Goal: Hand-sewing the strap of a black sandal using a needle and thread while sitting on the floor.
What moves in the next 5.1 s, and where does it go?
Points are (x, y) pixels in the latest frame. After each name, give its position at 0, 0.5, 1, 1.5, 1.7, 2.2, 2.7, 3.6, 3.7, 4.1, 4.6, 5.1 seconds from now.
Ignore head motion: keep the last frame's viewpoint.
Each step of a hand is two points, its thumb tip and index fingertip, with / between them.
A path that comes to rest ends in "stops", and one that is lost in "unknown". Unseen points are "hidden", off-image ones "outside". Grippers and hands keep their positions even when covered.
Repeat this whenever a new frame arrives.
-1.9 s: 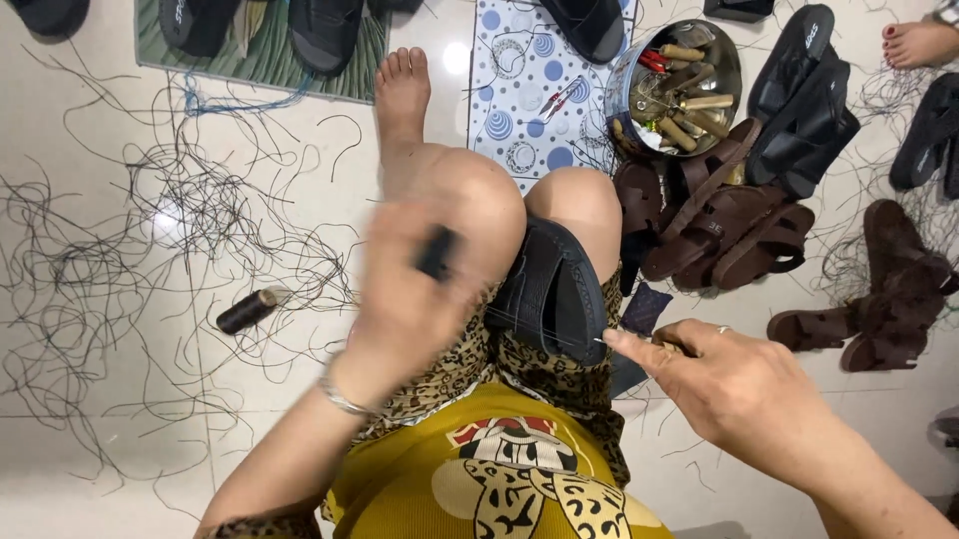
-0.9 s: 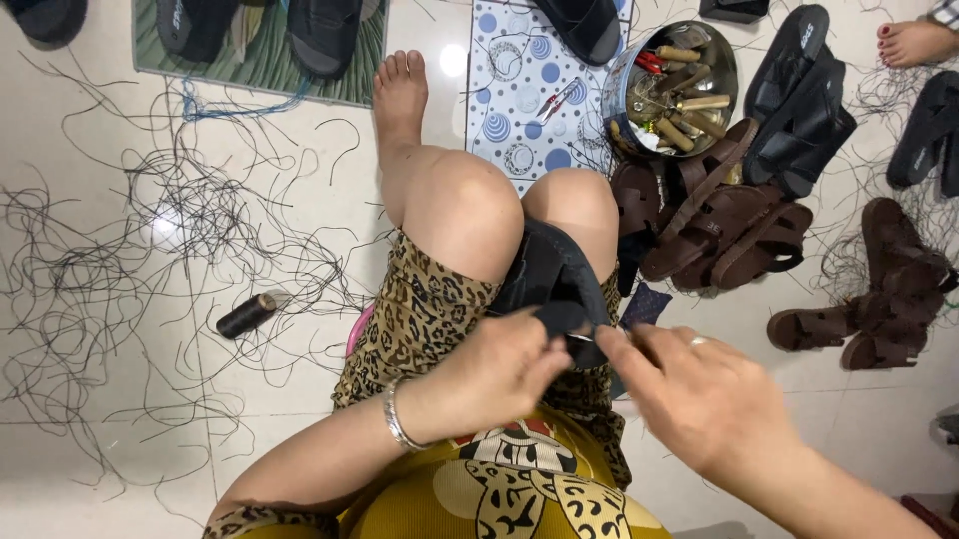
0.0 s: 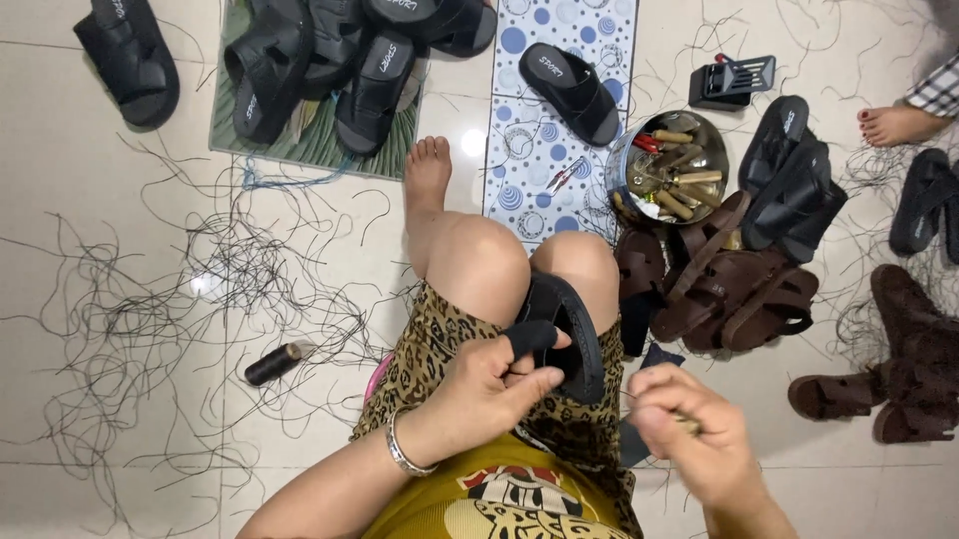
wooden-handled sewing awl: (677, 419) (673, 429) (858, 321) (660, 408) (639, 398) (683, 392) (639, 391) (605, 391) (610, 387) (775, 413) (629, 383) (644, 389)
black sewing thread: (599, 374) (591, 387) (686, 345) (508, 353) (500, 360) (441, 342) hidden hidden hidden (533, 365) hidden hidden
left hand: (550, 376)/(564, 347) (537, 376)/(546, 348) (506, 400)/(501, 397) (356, 275)/(404, 291) (402, 278)/(439, 309) (331, 275)/(336, 294) (580, 406)/(559, 343) (538, 377)/(546, 363) (559, 399)/(563, 386) (508, 335)/(498, 322) (577, 406)/(545, 371) (583, 404)/(549, 382)
right hand: (642, 419)/(632, 421) (643, 429)/(630, 439) (847, 289)/(839, 296) (626, 415)/(612, 414) (651, 348)/(642, 388) (673, 410)/(640, 355) (678, 412)/(622, 372) (614, 399)/(610, 377) (628, 404)/(604, 372) (764, 414)/(719, 361) (650, 402)/(611, 371) (674, 425)/(618, 373)

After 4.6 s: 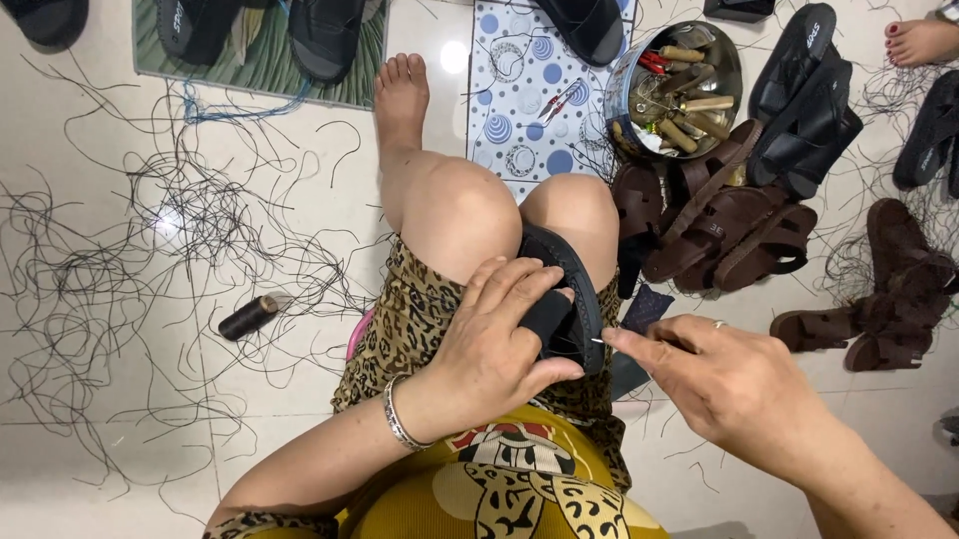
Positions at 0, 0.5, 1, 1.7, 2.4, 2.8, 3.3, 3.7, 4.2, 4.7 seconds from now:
wooden-handled sewing awl: (637, 347) (651, 351) (608, 345) (718, 366) (641, 373) (877, 276) (680, 374) (665, 366) (658, 363) (669, 365)
black sandal: (562, 296) (562, 298) (562, 297) (560, 301) (568, 304) (559, 313) (559, 313) (564, 312) (552, 316) (568, 311)
black sewing thread: hidden hidden hidden (634, 352) (581, 354) (704, 311) (508, 337) (473, 331) (445, 326) (478, 327)
left hand: (580, 372)/(544, 333) (586, 369)/(548, 344) (564, 393)/(524, 393) (556, 335)/(573, 291) (554, 368)/(569, 326) (516, 363)/(471, 385) (360, 246)/(418, 269) (555, 351)/(569, 356) (303, 251)/(270, 257) (593, 385)/(553, 356)
right hand: (658, 367)/(618, 334) (681, 388)/(624, 334) (624, 364)/(614, 333) (694, 386)/(677, 332) (613, 376)/(590, 356) (866, 243)/(861, 253) (636, 380)/(624, 386) (674, 334)/(650, 365) (675, 384)/(619, 347) (711, 395)/(640, 346)

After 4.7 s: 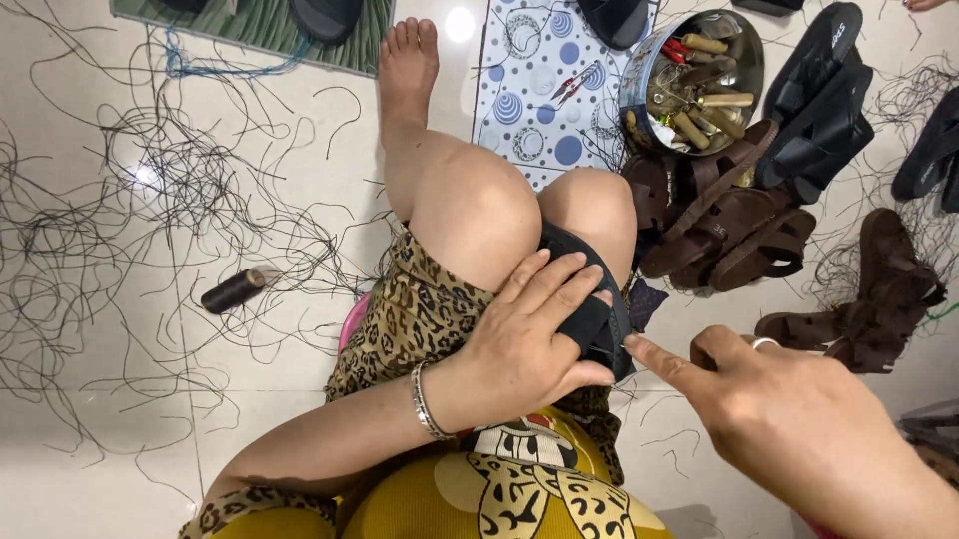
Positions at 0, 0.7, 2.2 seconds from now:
wooden-handled sewing awl: (682, 361) (636, 351) hidden
black sewing thread: (491, 308) (599, 323) (728, 333)
left hand: (609, 378)/(569, 345) (585, 419)/(603, 398) (533, 373)/(482, 383)
right hand: (722, 394)/(654, 340) (650, 363)/(649, 334) (911, 252)/(906, 242)

